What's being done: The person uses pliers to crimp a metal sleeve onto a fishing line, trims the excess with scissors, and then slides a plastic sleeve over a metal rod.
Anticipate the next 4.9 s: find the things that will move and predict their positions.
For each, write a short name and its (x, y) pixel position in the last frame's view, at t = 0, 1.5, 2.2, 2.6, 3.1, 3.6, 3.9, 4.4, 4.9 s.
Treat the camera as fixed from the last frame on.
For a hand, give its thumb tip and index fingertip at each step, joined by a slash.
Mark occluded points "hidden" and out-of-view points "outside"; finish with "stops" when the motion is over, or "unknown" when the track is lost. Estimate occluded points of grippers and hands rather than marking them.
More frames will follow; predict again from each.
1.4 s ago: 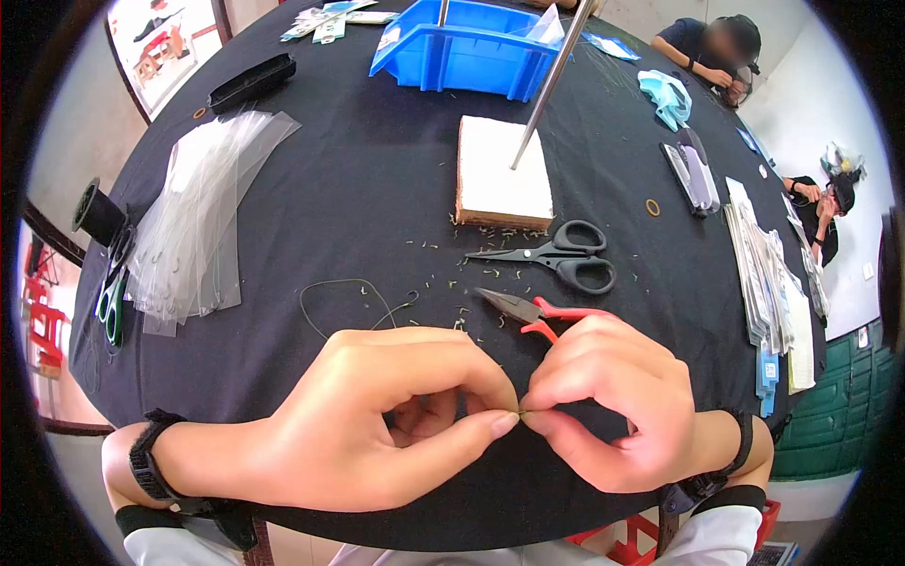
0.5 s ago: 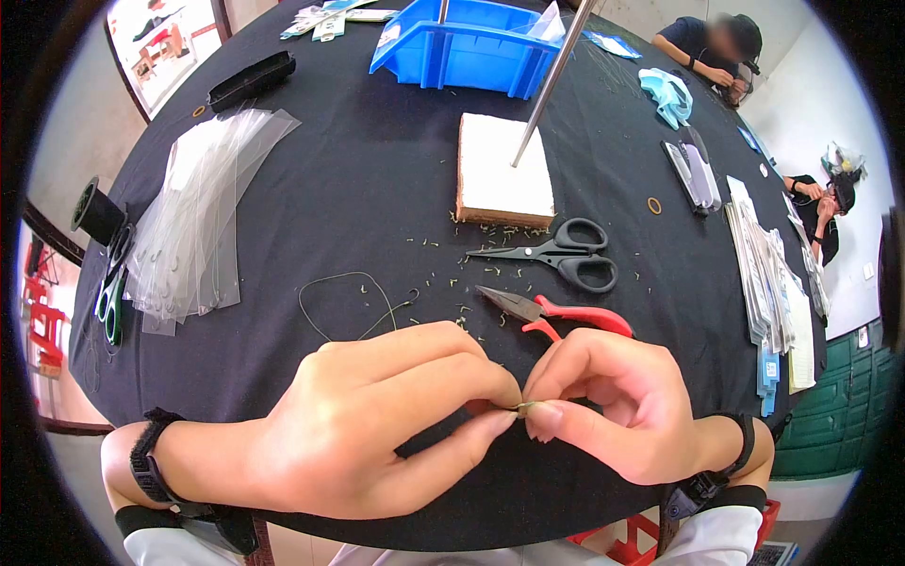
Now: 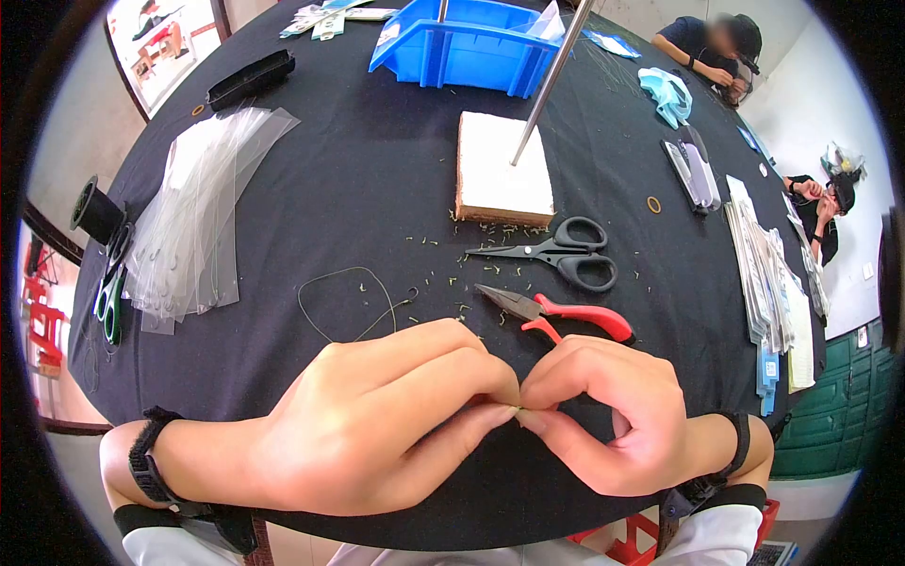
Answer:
left hand: (489, 414)/(503, 397) (493, 423)/(482, 415) (497, 420)/(494, 433) (496, 426)/(489, 423) (493, 413)/(484, 426) (486, 415)/(487, 431) (491, 422)/(486, 425) stops
right hand: (530, 415)/(537, 407) (523, 426)/(530, 418) (522, 427)/(525, 423) (519, 427)/(526, 422) (523, 425)/(526, 422) (536, 423)/(536, 419) (523, 430)/(528, 423) (525, 422)/(529, 415) (524, 419)/(526, 414)

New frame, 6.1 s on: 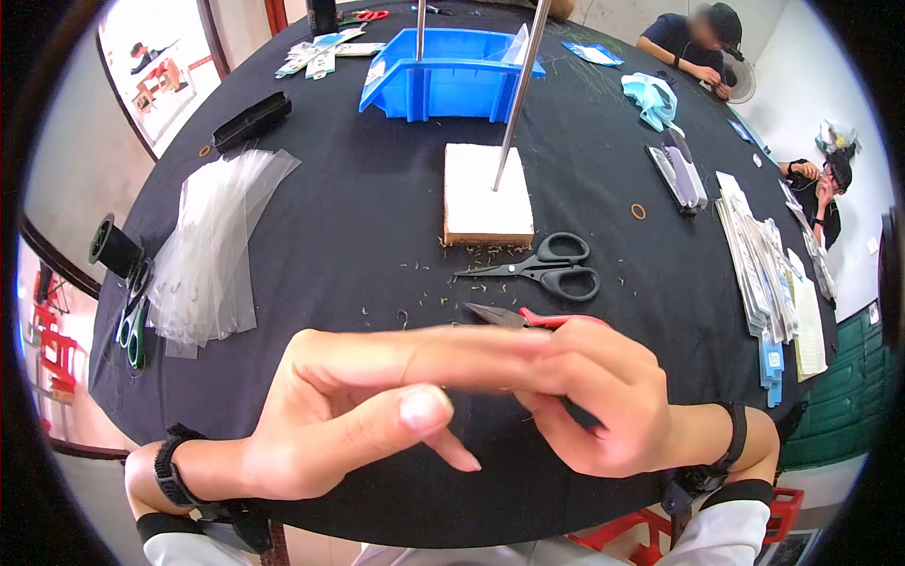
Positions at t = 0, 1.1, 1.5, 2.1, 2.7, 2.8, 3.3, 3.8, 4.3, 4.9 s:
thin green fishing line with hook: (424, 342) (492, 412) (472, 372) (464, 353) (472, 363) (485, 367) (497, 391) (442, 335) (447, 343) (452, 392)
left hand: (439, 384)/(505, 389) (480, 417)/(493, 438) (460, 374)/(478, 398) (442, 350)/(482, 388) (448, 368)/(484, 403) (461, 379)/(486, 410) (482, 403)/(497, 434) (379, 286)/(495, 354) (389, 314)/(512, 343) (431, 375)/(526, 360)
right hand: (531, 398)/(533, 393) (526, 402)/(512, 395) (544, 346)/(549, 301) (453, 482)/(411, 400) (505, 383)/(486, 319) (513, 389)/(494, 343) (536, 383)/(518, 368) (556, 351)/(543, 332) (511, 408)/(494, 390) (502, 402)/(488, 381)

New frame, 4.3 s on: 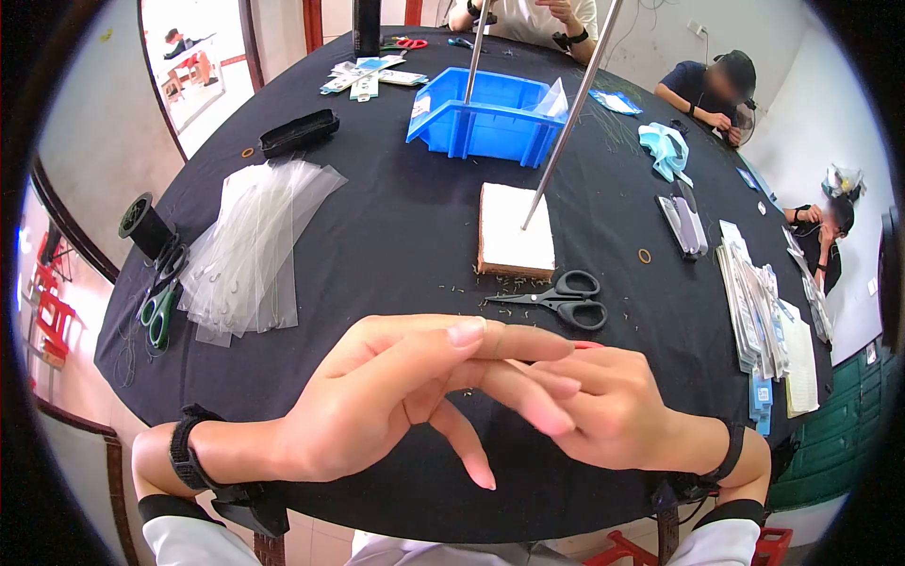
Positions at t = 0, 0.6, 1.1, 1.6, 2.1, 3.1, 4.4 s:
thin green fishing line with hook: (492, 347) (491, 388) (502, 356) (520, 392) (520, 396) (500, 340) (503, 352)
left hand: (479, 310)/(545, 348) (503, 356)/(553, 363) (492, 317)/(534, 337) (510, 380)/(522, 394) (514, 406)/(518, 418) (481, 341)/(506, 367) (490, 354)/(513, 383)
right hand: (531, 410)/(521, 392) (523, 406)/(515, 385) (531, 420)/(515, 398) (560, 423)/(550, 397) (559, 408)/(543, 385) (544, 397)/(561, 358) (527, 404)/(541, 359)

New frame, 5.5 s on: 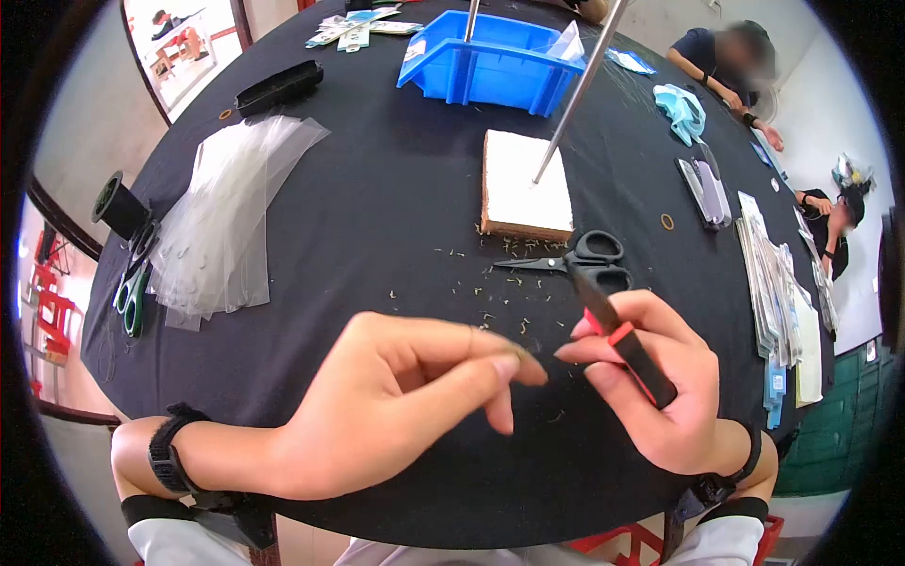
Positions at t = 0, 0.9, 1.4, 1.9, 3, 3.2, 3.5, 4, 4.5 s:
red-handled needle-nose pliers: (617, 331) (588, 353) (571, 345) (573, 361) (576, 354) (574, 355) (578, 350) (572, 363) (584, 347)
thin green fishing line with hook: (512, 352) (528, 399) (489, 327) (492, 331) (498, 340) (498, 341) (491, 336) (491, 338) (499, 356)
left hand: (505, 364)/(524, 372) (510, 410)/(525, 422) (479, 344)/(496, 349) (475, 354)/(492, 350) (483, 361)/(498, 368) (483, 361)/(497, 371) (488, 349)/(500, 369) (476, 349)/(486, 367) (487, 382)/(500, 379)
right hand: (582, 389)/(577, 354) (575, 396)/(568, 380) (593, 384)/(598, 360) (586, 391)/(601, 375) (559, 397)/(592, 376) (560, 397)/(591, 378) (562, 393)/(596, 373) (561, 401)/(591, 382) (583, 401)/(564, 387)

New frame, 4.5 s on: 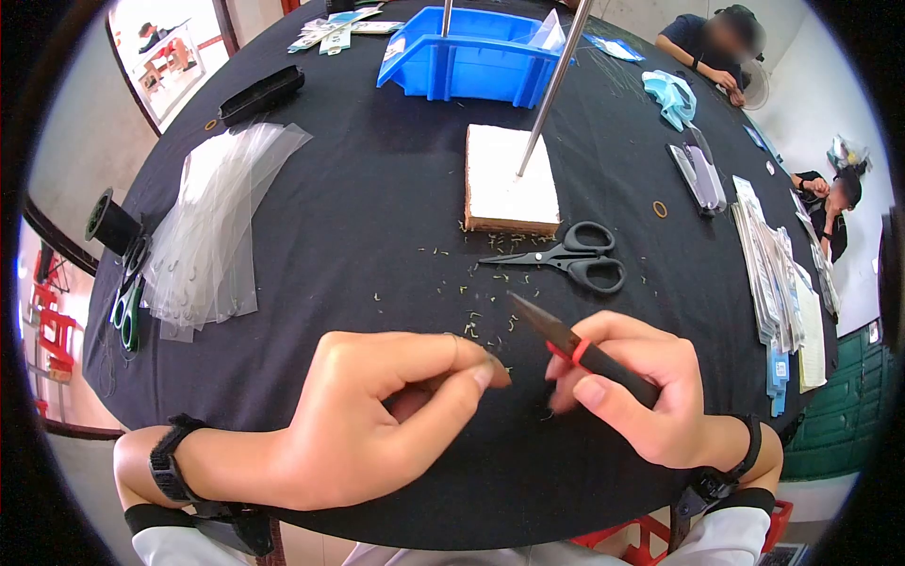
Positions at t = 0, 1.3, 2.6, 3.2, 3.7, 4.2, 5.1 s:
red-handled needle-nose pliers: (571, 344) (563, 370) (536, 370) (531, 367) (527, 369) (534, 369) (528, 378)
thin green fishing line with hook: (484, 357) (529, 428) stops
left hand: (471, 384)/(485, 379) (498, 442)/(513, 443) (508, 437)/(513, 427) (505, 435)/(507, 427) (515, 446)/(526, 428) (503, 433)/(509, 419) (511, 439)/(527, 425)
right hand: (572, 400)/(553, 386) (551, 427)/(554, 416) (541, 427)/(540, 414) (547, 421)/(541, 410) (548, 420)/(541, 417) (541, 427)/(540, 412) (550, 427)/(540, 420)

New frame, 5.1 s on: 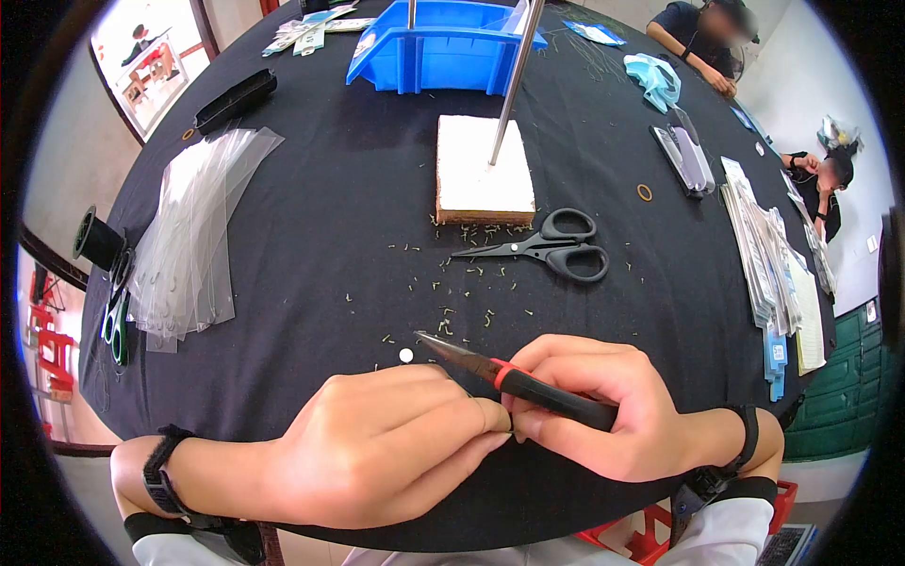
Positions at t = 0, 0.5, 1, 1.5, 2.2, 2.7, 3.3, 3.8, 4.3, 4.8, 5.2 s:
red-handled needle-nose pliers: (503, 376) (501, 412) (504, 380) (507, 359) (539, 367) (543, 369) (526, 377) (543, 342) (549, 350) stops
thin green fishing line with hook: (506, 426) (480, 434) (510, 439) (506, 421) (507, 415) (507, 419) (503, 416) (439, 316) (456, 325) stops
left hand: (488, 441)/(502, 426) (479, 437)/(491, 419) (482, 435)/(490, 429) (483, 433)/(479, 420) (488, 419)/(507, 423) (483, 434)/(504, 431) (485, 428)/(498, 430) (413, 328)/(441, 339) (427, 343)/(454, 339) (425, 334)/(454, 332) (422, 336)/(449, 333)
right hand: (529, 426)/(518, 420) (525, 438)/(530, 418) (531, 430)/(523, 420) (524, 429)/(511, 405) (534, 416)/(525, 390) (534, 419)/(528, 392) (530, 413)/(520, 388) (545, 393)/(540, 360) (544, 389)/(548, 359) (544, 387)/(548, 359) (548, 392)/(556, 368)

